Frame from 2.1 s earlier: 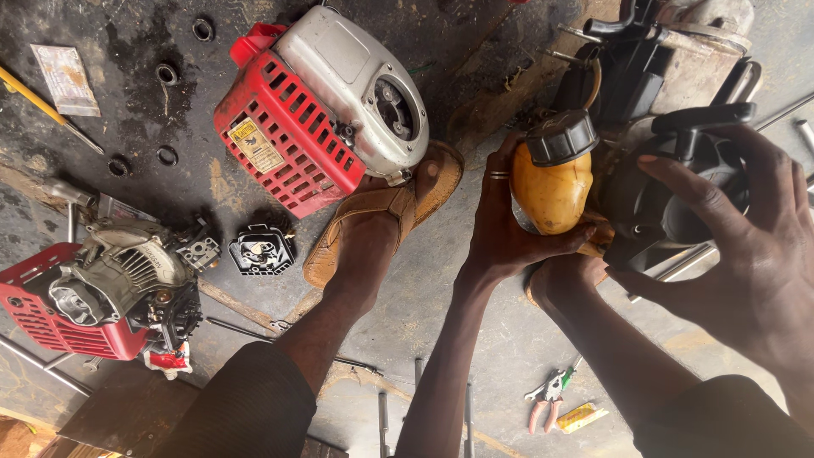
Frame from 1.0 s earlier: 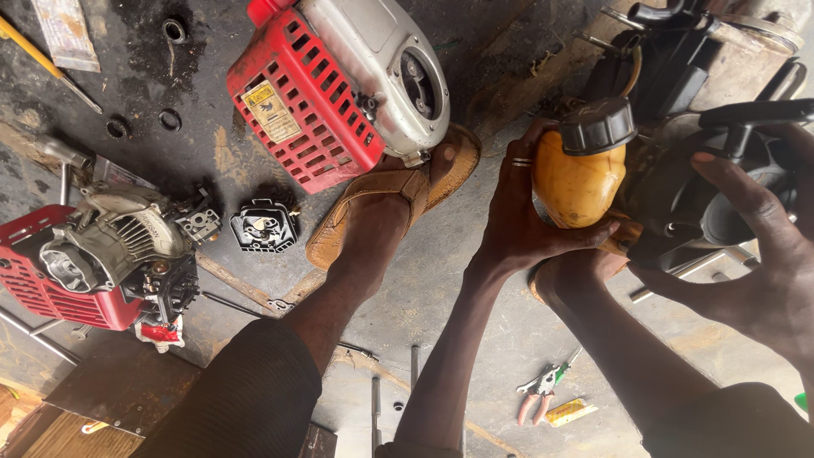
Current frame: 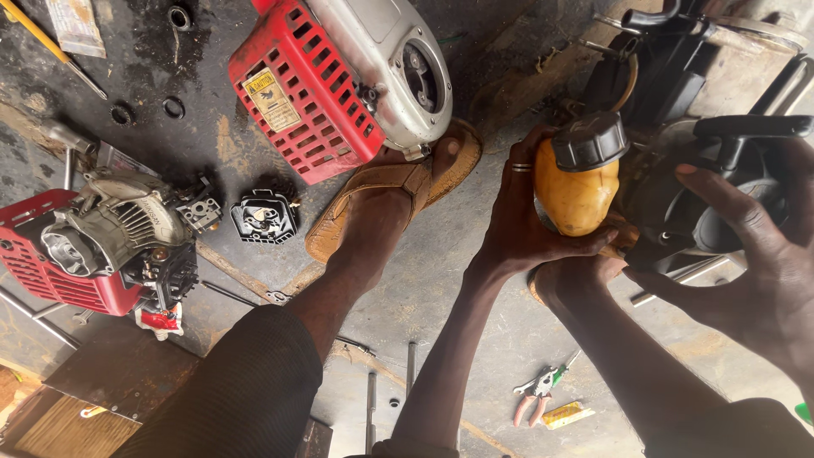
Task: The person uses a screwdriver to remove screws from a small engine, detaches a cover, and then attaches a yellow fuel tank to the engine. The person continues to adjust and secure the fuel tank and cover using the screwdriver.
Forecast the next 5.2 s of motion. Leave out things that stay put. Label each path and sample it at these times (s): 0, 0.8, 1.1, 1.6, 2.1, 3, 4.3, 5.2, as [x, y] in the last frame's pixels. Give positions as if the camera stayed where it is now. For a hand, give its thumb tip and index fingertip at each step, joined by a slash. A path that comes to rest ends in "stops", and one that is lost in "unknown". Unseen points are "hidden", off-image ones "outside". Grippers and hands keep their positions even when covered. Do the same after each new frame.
small metal engine: [687, 102] [694, 101] [702, 96] [715, 93] [718, 87] [714, 89] [702, 93] [707, 107]
black recoil starter cover: [702, 201] [703, 204] [710, 194] [714, 193] [725, 188] [690, 191] [686, 185] [678, 192]
right hand: [650, 271]/[693, 174] [641, 267]/[703, 146] [652, 258]/[749, 131] [655, 215]/[759, 132] [668, 199]/[750, 131] [731, 159]/[759, 171] [758, 191]/[723, 166] [705, 191]/[734, 155]

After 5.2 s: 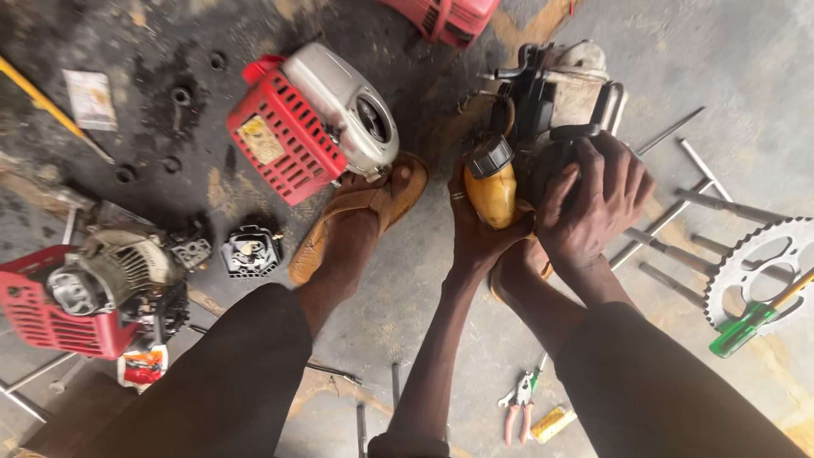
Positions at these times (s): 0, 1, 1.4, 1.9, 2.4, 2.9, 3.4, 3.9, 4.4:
small metal engine: [560, 114] [563, 94] [571, 66] [579, 43] [600, 53] [627, 32] [618, 35] [607, 32] [602, 21]
yellow fuel tank: [491, 191] [602, 173] stops
black recoil starter cover: [557, 172] [554, 157] [562, 143] [581, 125] [607, 121] [628, 91] [618, 97] [601, 102] [607, 94]
teal T-handle screwdriver: [655, 140] [655, 140] [655, 140] [655, 140] [655, 140] [690, 125] outside outside outside
left hand: [535, 220]/[462, 152] [539, 197]/[448, 104] [588, 194]/[560, 65] [594, 188]/[563, 53] [599, 178]/[618, 82] [634, 98]/[625, 67] [616, 94]/[611, 75] [574, 95]/[609, 55] [603, 98]/[619, 61]
right hand: [572, 166]/[583, 141] [565, 141]/[586, 118] [558, 113]/[584, 101] [585, 84]/[593, 82] [647, 139]/[650, 116] [622, 174]/[629, 152] outside [795, 39]/outside [768, 23]/outside

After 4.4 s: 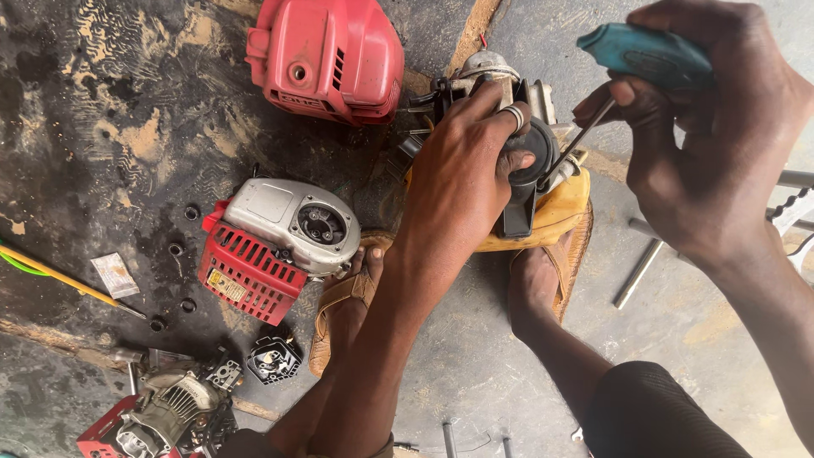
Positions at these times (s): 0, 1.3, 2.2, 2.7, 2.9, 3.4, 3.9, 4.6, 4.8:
small metal engine: [490, 92] [506, 96] [503, 90] [497, 95] [494, 95] [500, 116] [502, 166] [466, 198] [448, 219]
yellow fuel tank: [553, 216] [553, 216] [553, 216] [553, 216] [553, 216] [553, 216] [560, 272] [537, 275] [530, 284]
black recoil starter cover: [524, 155] [522, 149] [527, 144] [525, 152] [525, 154] [519, 185] [508, 249] [478, 284] [463, 298]
teal T-handle screwdriver: [642, 57] [694, 71] [727, 58] [678, 68] [658, 75] [790, 124] [636, 163] [561, 175] [547, 185]
left hand: [523, 160]/[523, 122] [536, 231]/[517, 126] [511, 251]/[529, 112] [515, 255]/[526, 123] [525, 255]/[524, 126] [507, 284]/[520, 173] [482, 285]/[517, 264] [469, 308]/[482, 312] [469, 331]/[466, 331]
right hand: [628, 82]/[653, 49] [616, 83]/[575, 68] [612, 108]/[655, 26] [596, 112]/[585, 75] [586, 123]/[568, 63] [686, 153]/[689, 108] [558, 157]/[586, 116] [513, 225]/[515, 141] [494, 241]/[499, 147]

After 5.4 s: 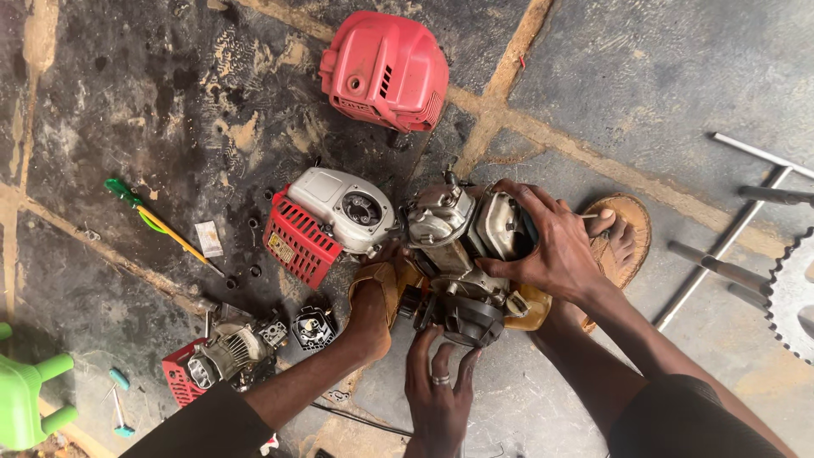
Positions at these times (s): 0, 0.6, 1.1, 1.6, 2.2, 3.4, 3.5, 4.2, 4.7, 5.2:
small metal engine: [458, 242] [464, 242] [465, 239] [465, 239] [461, 241] [464, 234] [461, 235] [473, 164] [492, 126] [492, 123]
yellow fuel tank: [528, 309] [537, 304] [535, 300] [538, 297] [534, 298] [534, 296] [536, 297] [538, 241] [541, 218] [528, 214]
black recoil starter cover: [466, 318] [469, 322] [464, 324] [467, 322] [466, 316] [470, 309] [472, 311] [480, 230] [493, 168] [492, 160]
teal T-handle screwdriver: [529, 226] [583, 210] [588, 205] [588, 200] [534, 219] [584, 200] [582, 200] [539, 146] [602, 129] [564, 200]
left hand: [475, 359]/[451, 344] [498, 349]/[449, 301] [492, 353]/[446, 309] [494, 352]/[445, 310] [496, 349]/[446, 306] [497, 341]/[449, 297] [500, 340]/[449, 295] [511, 255]/[455, 199] [529, 193]/[477, 134] [528, 177]/[480, 124]
right hand: [483, 275]/[502, 181] [492, 271]/[505, 183] [495, 261]/[507, 178] [494, 258]/[502, 178] [494, 263]/[499, 182] [492, 260]/[501, 177] [488, 261]/[497, 175] [506, 181]/[518, 124] [549, 147]/[568, 108] [537, 254]/[554, 153]

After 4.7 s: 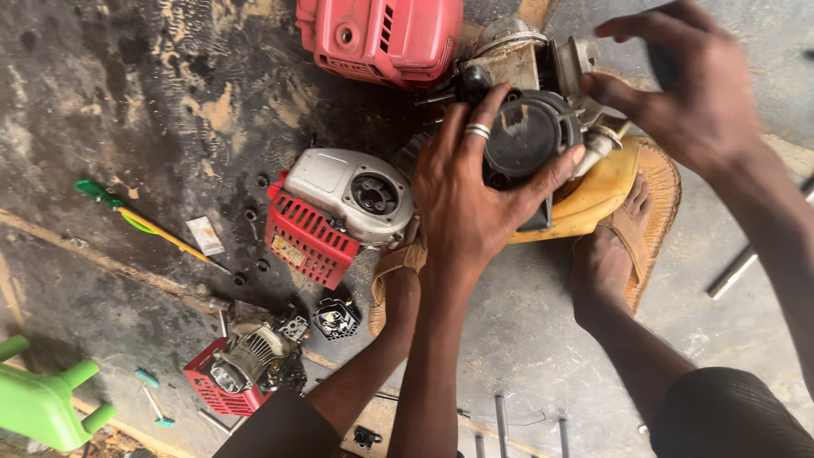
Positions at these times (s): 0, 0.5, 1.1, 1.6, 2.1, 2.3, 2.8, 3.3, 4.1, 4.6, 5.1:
small metal engine: [515, 76] [511, 78] [510, 80] [510, 85] [521, 85] [532, 76] [533, 65] [538, 68] [535, 64] stops
yellow fuel tank: [591, 201] [577, 199] [580, 202] [584, 202] [591, 203] [597, 195] [601, 194] [604, 200] [611, 194] [609, 188] [602, 188]
black recoil starter cover: [524, 137] [525, 131] [522, 132] [527, 135] [531, 131] [536, 126] [541, 123] [544, 125] [549, 124] [549, 119] [538, 122]
teal T-handle screwdriver: [664, 64] [610, 164] [617, 161] [621, 163] [631, 165] [636, 160] [653, 121] [645, 128] [651, 91] [648, 88] [648, 100]
left hand: [574, 169]/[500, 93] [577, 153]/[505, 81] [578, 205]/[485, 87] [558, 250]/[492, 80] [559, 254]/[499, 77] [560, 253]/[499, 72] [568, 238]/[504, 73] [568, 246]/[509, 66] [569, 253]/[518, 70] [571, 252]/[515, 66] [564, 251]/[519, 65]
right hand: [591, 95]/[614, 37] [578, 233]/[596, 103] [574, 224]/[584, 105] [585, 222]/[587, 107] [583, 227]/[591, 108] [581, 235]/[589, 99] [603, 149]/[600, 107] [606, 139]/[588, 111] [598, 116]/[600, 93] [601, 115]/[587, 86] [588, 111]/[581, 96]

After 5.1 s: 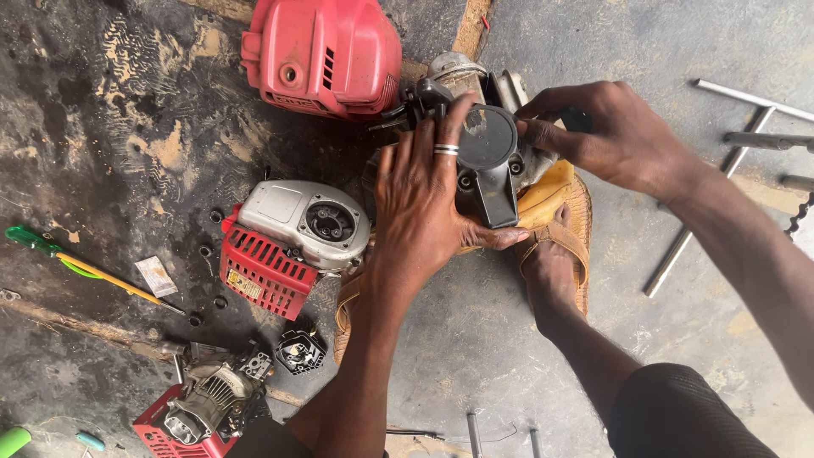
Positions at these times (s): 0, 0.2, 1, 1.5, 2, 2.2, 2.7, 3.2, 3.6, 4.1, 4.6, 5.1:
small metal engine: [468, 92] [468, 92] [477, 121] stops
black recoil starter cover: [485, 144] [484, 144] [461, 139] [398, 129] [516, 207] [535, 213] [557, 244] [694, 179] [608, 239] [498, 194] [515, 138] [505, 137]
teal T-handle screwdriver: [575, 121] [573, 126] [622, 137] [637, 138] [761, 164] stops
left hand: [519, 259]/[462, 95] [520, 254]/[467, 99] [511, 224]/[422, 89] [445, 209]/[373, 82] [401, 280]/[493, 183] [413, 201]/[513, 189] [505, 209]/[538, 195] [441, 182]/[471, 200] [414, 167]/[471, 227] [467, 113]/[464, 143] [485, 65]/[471, 102] [473, 68]/[458, 100]
right hand: [527, 132]/[521, 119] [531, 137]/[533, 125] [570, 137]/[557, 127] [571, 140]/[564, 129] [547, 280]/[534, 159] [556, 292]/[534, 147] [565, 311]/[583, 160] [584, 266]/[660, 141] [530, 257]/[610, 124] [550, 305]/[537, 128] [559, 174]/[519, 85] [547, 163]/[507, 87]

